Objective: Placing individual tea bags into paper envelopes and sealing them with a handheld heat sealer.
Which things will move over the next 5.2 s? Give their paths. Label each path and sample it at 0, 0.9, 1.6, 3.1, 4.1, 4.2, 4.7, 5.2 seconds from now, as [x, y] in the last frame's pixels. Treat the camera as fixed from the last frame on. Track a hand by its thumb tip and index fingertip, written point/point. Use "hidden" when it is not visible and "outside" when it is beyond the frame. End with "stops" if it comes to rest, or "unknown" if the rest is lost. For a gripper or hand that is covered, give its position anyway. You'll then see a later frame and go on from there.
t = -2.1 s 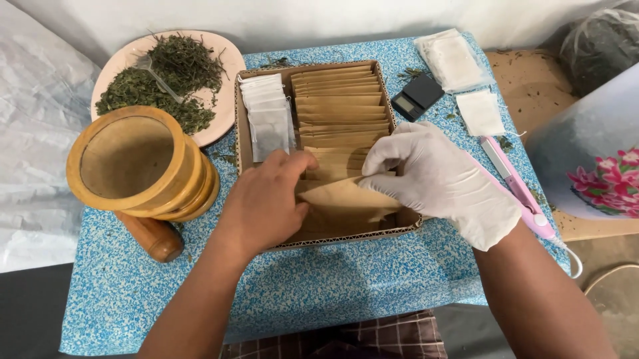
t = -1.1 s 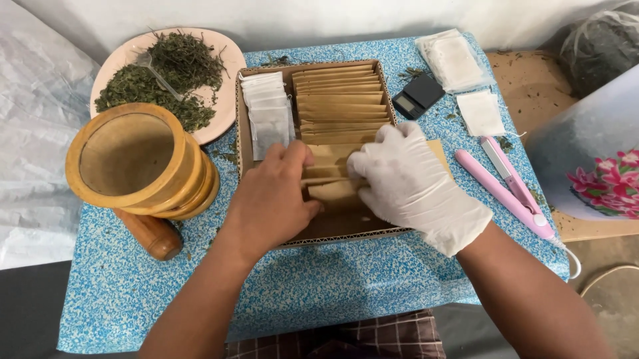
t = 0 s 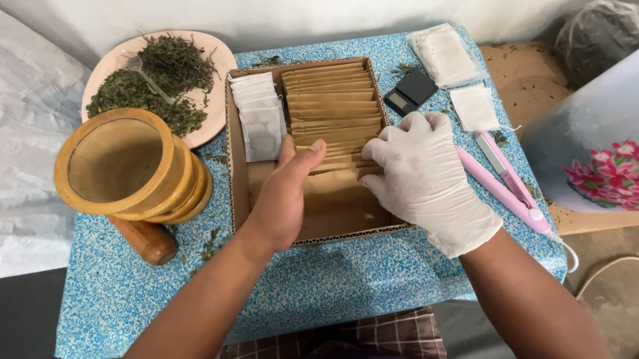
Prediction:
row of brown paper envelopes: [332, 117] [334, 117] [333, 113] [337, 112] [348, 111] [348, 110] [347, 110] [337, 112]
left hand: [318, 144]/[309, 136] [302, 139]/[286, 121] [302, 125]/[280, 109] [281, 132]/[280, 101] [286, 111]/[296, 99] [284, 107]/[306, 93] [270, 119]/[266, 109] [260, 137]/[260, 127]
right hand: [363, 180]/[374, 159] [376, 167]/[382, 163] [349, 179]/[374, 160] [340, 177]/[337, 130] [339, 187]/[336, 128] [340, 186]/[337, 128] [335, 184]/[333, 126] [332, 197]/[327, 131]

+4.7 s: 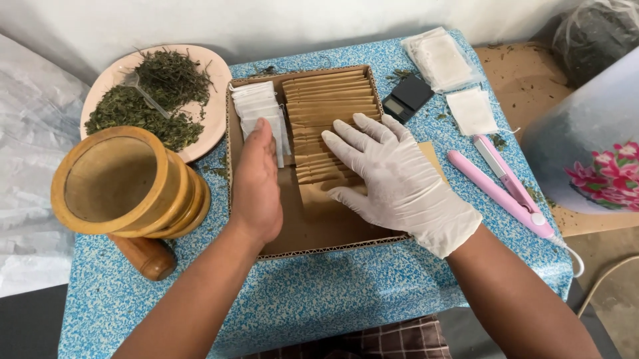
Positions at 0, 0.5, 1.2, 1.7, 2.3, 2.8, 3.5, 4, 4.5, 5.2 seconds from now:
cardboard box: [316, 166] [313, 167] [315, 181] stops
brown paper envelope: [332, 198] [332, 199] [338, 213] [350, 210] stops
row of brown paper envelopes: [332, 124] [328, 124] [332, 135] [322, 143] [352, 144] stops
white tea bag: hidden hidden hidden hidden hidden hidden [283, 147] [334, 168] [338, 150] hidden
left hand: [261, 132]/[258, 121] [251, 149]/[253, 138] [263, 176]/[269, 162] [255, 157]/[258, 141] [250, 131]/[257, 145] [231, 131]/[245, 140] [266, 131]/[272, 137] [319, 174]/[319, 149] [326, 150]/[312, 121] [445, 172]/[421, 106]
right hand: [329, 194]/[324, 135] [326, 207]/[319, 141] [334, 227]/[321, 148] [312, 173]/[298, 127] [293, 155]/[277, 111] [295, 149]/[278, 109] [302, 143]/[283, 65] [356, 160]/[343, 96] [352, 129]/[359, 71] [427, 159]/[425, 122]

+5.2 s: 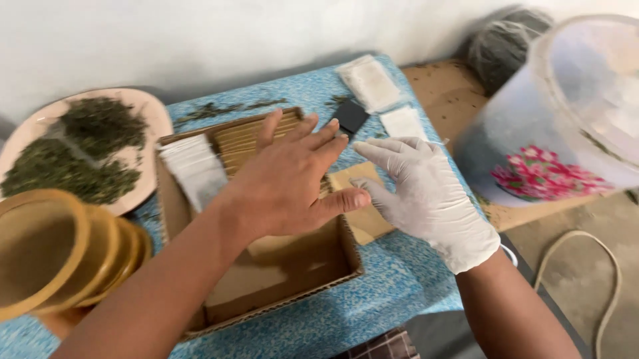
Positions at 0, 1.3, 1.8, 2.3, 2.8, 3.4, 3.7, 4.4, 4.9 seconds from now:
white tea bag: hidden hidden [274, 186] [278, 186] [279, 185] [281, 186] [276, 180] [230, 167] [218, 153]
pink handheld heat sealer: hidden [355, 137] [279, 132] [278, 128] [284, 124] [279, 111] [279, 112] [278, 127] [271, 129]
left hand: [369, 197]/[347, 133] [329, 162]/[307, 103] [264, 186]/[218, 137] [265, 184]/[221, 141] [245, 186]/[236, 154] [261, 187]/[244, 167] [248, 177]/[244, 161] [220, 157]/[192, 141] [200, 137]/[170, 127]
right hand: [359, 182]/[354, 148] [353, 164]/[361, 113] [301, 146]/[284, 126] [302, 143]/[283, 124] [305, 139]/[293, 106] [305, 129]/[296, 96] [307, 131]/[297, 98] [301, 146]/[289, 105] [295, 150]/[280, 108]

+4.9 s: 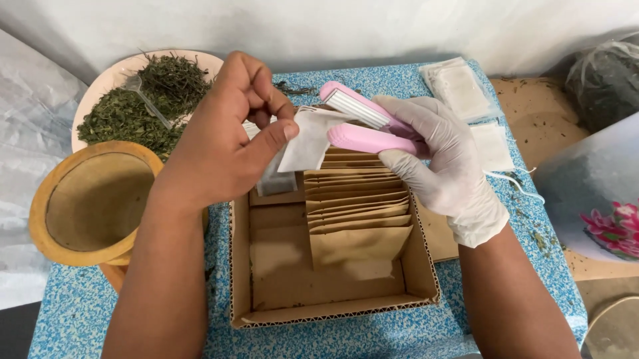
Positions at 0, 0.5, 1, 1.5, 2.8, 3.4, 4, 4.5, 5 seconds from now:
white tea bag: [309, 141] [327, 156] [327, 150] [321, 161] [304, 161] stops
pink handheld heat sealer: [369, 126] [365, 127] [360, 130] [344, 140] [335, 143] stops
left hand: [295, 120]/[265, 103] [307, 139]/[281, 118] [317, 146]/[298, 92] [323, 155]/[324, 119] [306, 146]/[312, 129] [306, 143]/[313, 132] [310, 139]/[315, 128] [303, 142]/[312, 124] [305, 144]/[311, 127]
right hand: [384, 153]/[376, 103] [378, 148]/[376, 109] [369, 151]/[371, 114] [357, 161]/[362, 119] [349, 166]/[352, 140] [342, 168]/[350, 136] [343, 167]/[355, 131] stops

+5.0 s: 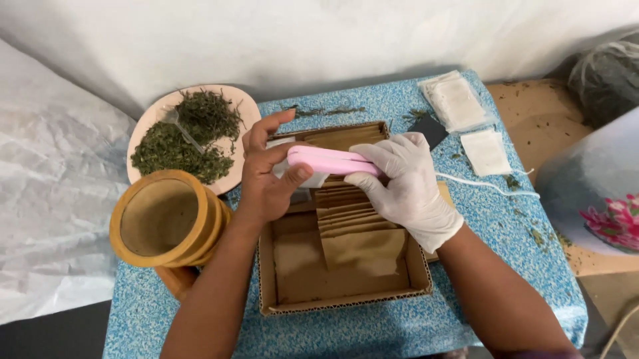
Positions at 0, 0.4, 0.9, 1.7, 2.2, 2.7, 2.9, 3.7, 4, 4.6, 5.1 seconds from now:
white tea bag: [313, 177] [308, 177] [304, 177] [306, 157] [307, 153] [307, 155] [307, 155] [315, 163] [314, 159] stops
pink handheld heat sealer: [334, 162] [332, 157] [326, 155] [328, 135] [329, 134] [329, 137] [330, 137] [334, 145] [335, 143] stops
left hand: [311, 165]/[317, 149] [310, 159]/[311, 140] [307, 156]/[305, 139] [313, 137]/[309, 122] [307, 135]/[303, 120] [303, 144]/[302, 122] [303, 142]/[302, 120] [307, 149]/[308, 130] [308, 147]/[311, 122] stops
right hand: [342, 180]/[349, 151] [339, 176]/[348, 149] [334, 174]/[344, 147] [335, 154]/[344, 131] [338, 153]/[347, 130] [338, 155]/[344, 134] [338, 154]/[344, 132] [350, 160]/[354, 138] [343, 161]/[350, 136] [337, 160]/[347, 132] [343, 158]/[348, 132]

